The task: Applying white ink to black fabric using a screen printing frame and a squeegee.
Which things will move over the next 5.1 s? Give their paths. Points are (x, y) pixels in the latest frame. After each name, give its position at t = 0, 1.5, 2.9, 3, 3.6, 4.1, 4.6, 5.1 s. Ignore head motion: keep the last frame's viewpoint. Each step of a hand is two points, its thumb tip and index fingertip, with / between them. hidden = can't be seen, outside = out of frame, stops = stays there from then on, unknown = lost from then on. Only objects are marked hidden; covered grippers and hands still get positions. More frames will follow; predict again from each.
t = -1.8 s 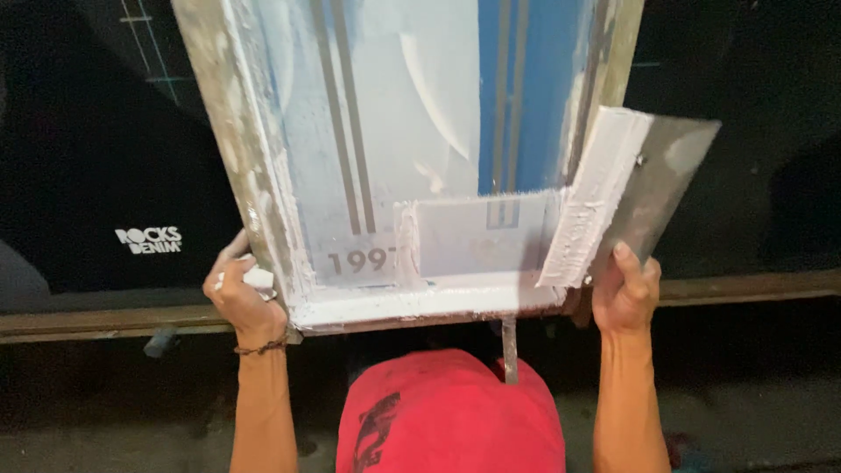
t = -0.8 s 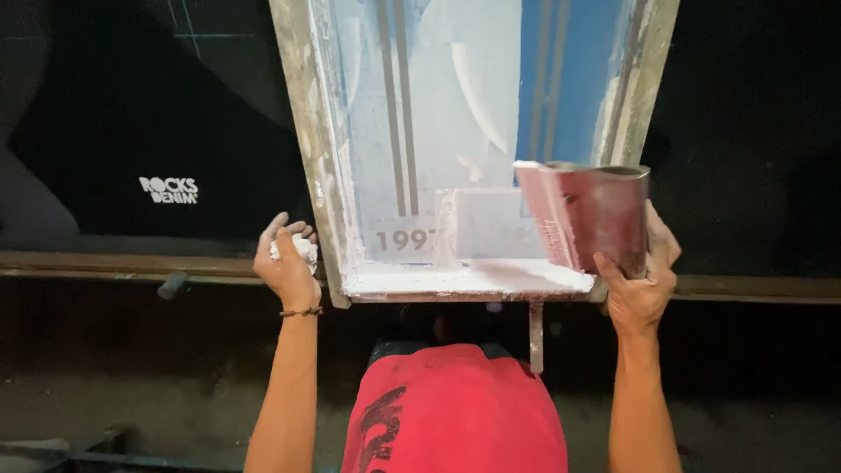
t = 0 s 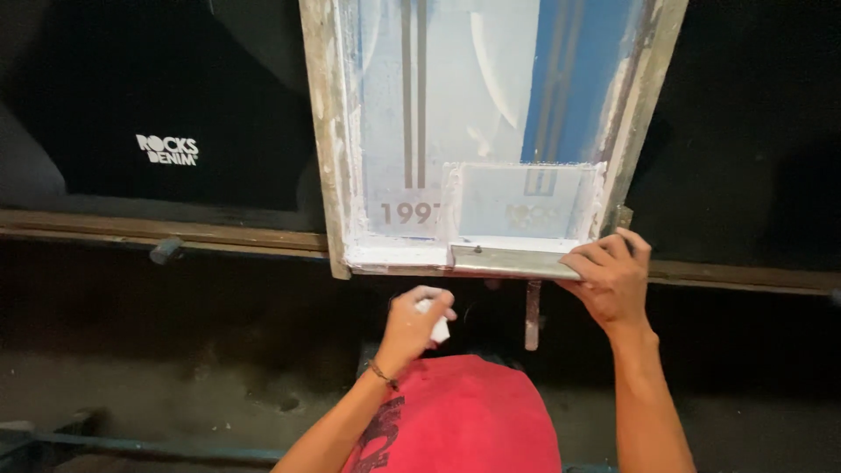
metal squeegee with red blade: (515, 263) (512, 281) (511, 282) (510, 283) (517, 279) (512, 269) (498, 266) (509, 257)
crumpled white rag: (432, 318) (485, 324) (485, 324) (484, 325) (489, 319) (480, 310) (465, 317) (402, 323)
left hand: (449, 296)/(448, 300) (467, 293)/(463, 290) (464, 292)/(462, 287) (464, 292)/(463, 292) (470, 286)/(468, 291) (465, 278)/(455, 283) (474, 286)/(459, 297) (410, 295)/(423, 313)
right hand: (548, 269)/(564, 265) (638, 236)/(592, 231) (609, 256)/(577, 238) (609, 257)/(577, 237) (651, 250)/(668, 215) (577, 269)/(582, 278) (538, 271)/(540, 255) (555, 261)/(552, 234)

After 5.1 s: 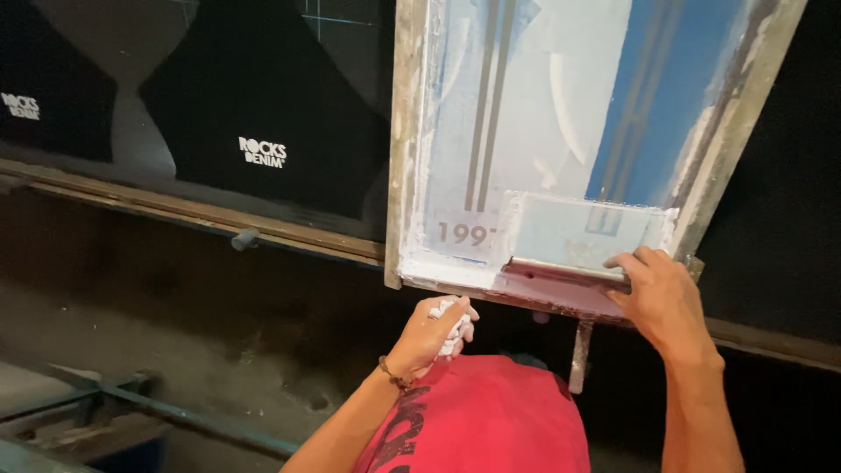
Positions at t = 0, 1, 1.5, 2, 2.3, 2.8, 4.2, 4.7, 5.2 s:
wooden screen printing frame: (568, 134) (568, 134) (568, 134) (568, 134) (551, 126) (591, 138) (596, 149) (604, 154) (542, 132)
metal squeegee with red blade: (565, 282) (590, 274) (726, 287) (756, 277) (720, 271) (606, 278) (567, 311) (700, 292) (744, 247)
crumpled white rag: (452, 326) (442, 279) (396, 270) (380, 269) (384, 276) (370, 283) (336, 281) (369, 246) (362, 195)
left hand: (464, 301)/(473, 320) (459, 271)/(461, 261) (417, 261)/(414, 252) (393, 259)/(390, 251) (400, 264)/(399, 255) (391, 279)/(394, 271) (354, 282)/(360, 271) (385, 246)/(385, 228) (381, 182)/(376, 162)
right hand: (613, 294)/(613, 267) (622, 291)/(631, 279) (677, 303)/(687, 297) (677, 300)/(689, 295) (662, 294)/(652, 288) (565, 304)/(557, 287) (556, 319)/(532, 325) (677, 337)/(698, 301) (724, 274)/(711, 299)

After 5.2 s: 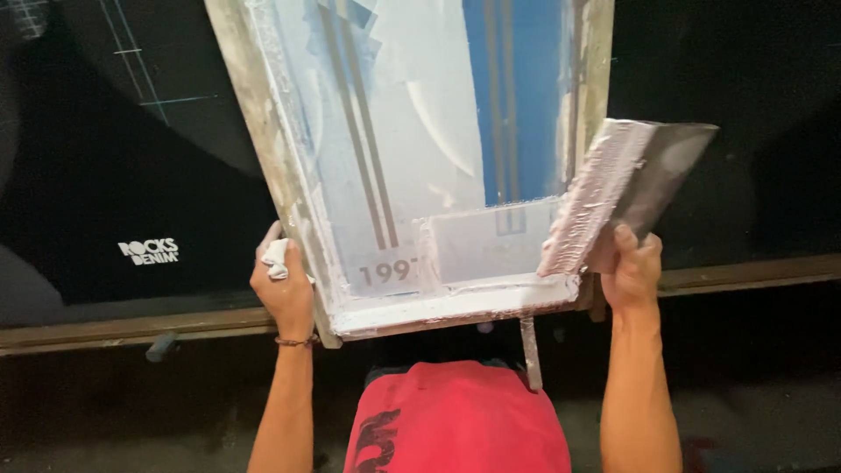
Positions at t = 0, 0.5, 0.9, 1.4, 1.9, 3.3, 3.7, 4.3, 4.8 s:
wooden screen printing frame: (431, 147) (432, 163) (434, 168) (432, 164) (439, 169) (456, 182) stops
metal squeegee with red blade: (624, 197) (621, 194) (620, 194) (616, 195) (610, 195) (509, 280) (505, 272) (505, 261) (501, 270)
crumpled white rag: (277, 259) (270, 253) (276, 249) (281, 250) (283, 247) (463, 287) (456, 272) (454, 269) (456, 312)
left hand: (293, 241)/(281, 222) (283, 232)/(273, 213) (288, 227)/(277, 207) (293, 228)/(282, 207) (297, 224)/(287, 205) (458, 281)/(464, 274) (455, 271)/(456, 262) (460, 261)/(460, 252) (455, 290)/(457, 280)
right hand: (618, 224)/(616, 248) (615, 223)/(615, 247) (616, 225)/(616, 245) (606, 220)/(613, 248) (604, 213)/(607, 243) (529, 267)/(552, 256) (534, 270)/(545, 258) (528, 260)/(550, 252) (537, 266)/(537, 262)

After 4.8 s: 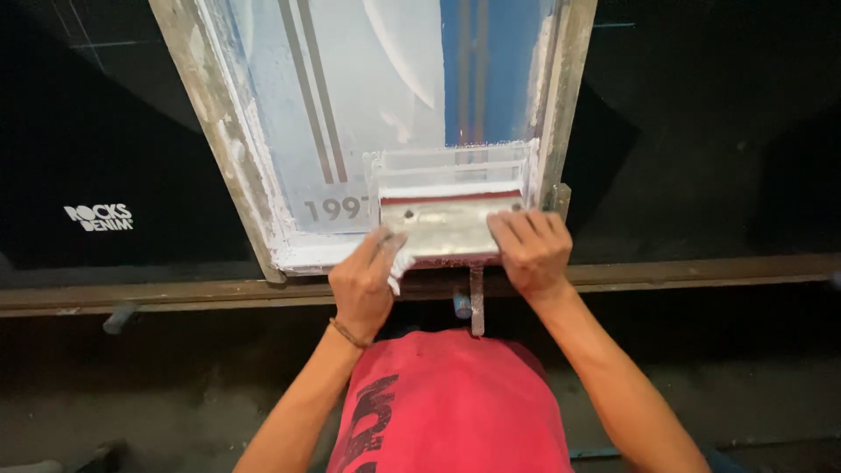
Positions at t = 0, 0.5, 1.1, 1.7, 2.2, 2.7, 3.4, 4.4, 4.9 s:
wooden screen printing frame: (389, 112) (389, 112) (389, 112) (389, 112) (389, 112) (379, 91) (370, 71) (361, 105) (362, 110)
metal squeegee with red blade: (452, 226) (458, 222) (455, 247) (460, 268) (451, 274) (537, 194) (574, 171) (559, 154) (565, 157)
crumpled white rag: (398, 268) (403, 264) (404, 294) (410, 310) (391, 312) (229, 257) (211, 202) (207, 216) (195, 213)
left hand: (399, 244)/(402, 233) (406, 242)/(407, 233) (408, 267)/(412, 259) (416, 287)/(415, 280) (403, 288)/(404, 273) (262, 230)/(252, 253) (215, 176)/(216, 158) (201, 184)/(200, 160) (197, 182)/(198, 160)
right hand: (492, 224)/(494, 222) (499, 218)/(500, 219) (491, 240)/(493, 242) (493, 258)/(497, 266) (485, 266)/(495, 270) (541, 220)/(559, 223) (556, 194)/(562, 201) (546, 184)/(551, 204) (550, 189)/(556, 178)

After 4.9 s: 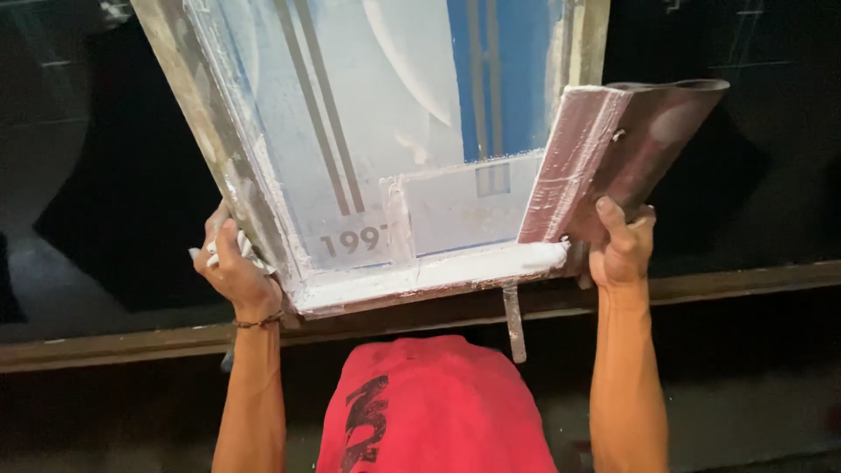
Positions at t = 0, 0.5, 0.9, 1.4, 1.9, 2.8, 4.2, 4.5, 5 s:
metal squeegee with red blade: (611, 163) (618, 163) (621, 168) (608, 175) (601, 177) (598, 184) (476, 220) (464, 205) (459, 260)
crumpled white rag: (229, 251) (232, 243) (235, 243) (240, 243) (240, 245) (215, 251) (407, 273) (393, 261) (396, 321)
left hand: (229, 218)/(229, 196) (232, 217)/(233, 191) (235, 217)/(232, 188) (240, 216)/(242, 187) (239, 219)/(239, 191) (192, 226)/(209, 207) (412, 247)/(415, 229) (403, 233)/(401, 222) (411, 300)/(403, 289)
right hand: (599, 197)/(602, 186) (600, 200)/(604, 188) (606, 210)/(611, 195) (589, 209)/(596, 197) (588, 212)/(590, 204) (591, 224)/(590, 214) (534, 221)/(527, 214) (521, 196)/(511, 196) (495, 246)/(504, 250)

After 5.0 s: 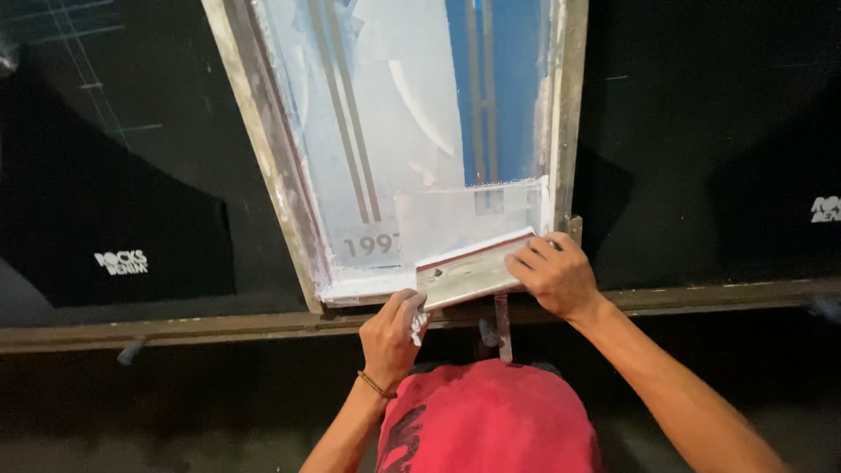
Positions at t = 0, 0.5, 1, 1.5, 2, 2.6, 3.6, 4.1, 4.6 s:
metal squeegee with red blade: (476, 272) (470, 270) (471, 265) (488, 229) (493, 268) (493, 228) (493, 287) (487, 300) (530, 240)
crumpled white rag: (418, 325) (405, 272) (404, 272) (419, 259) (439, 312) (432, 273) (435, 331) (428, 341) (323, 292)
left hand: (432, 306)/(425, 296) (419, 269)/(414, 251) (421, 269)/(414, 252) (434, 241)/(430, 224) (438, 294)/(447, 279) (435, 245)/(443, 232) (439, 303)/(446, 294) (433, 314)/(440, 304) (337, 265)/(338, 257)
right hand: (508, 260)/(517, 264) (504, 265)/(519, 251) (506, 262)/(520, 254) (517, 221)/(539, 219) (554, 273)/(544, 268) (558, 222)/(544, 224) (551, 286)/(539, 284) (533, 298)/(532, 298) (595, 263)/(571, 258)

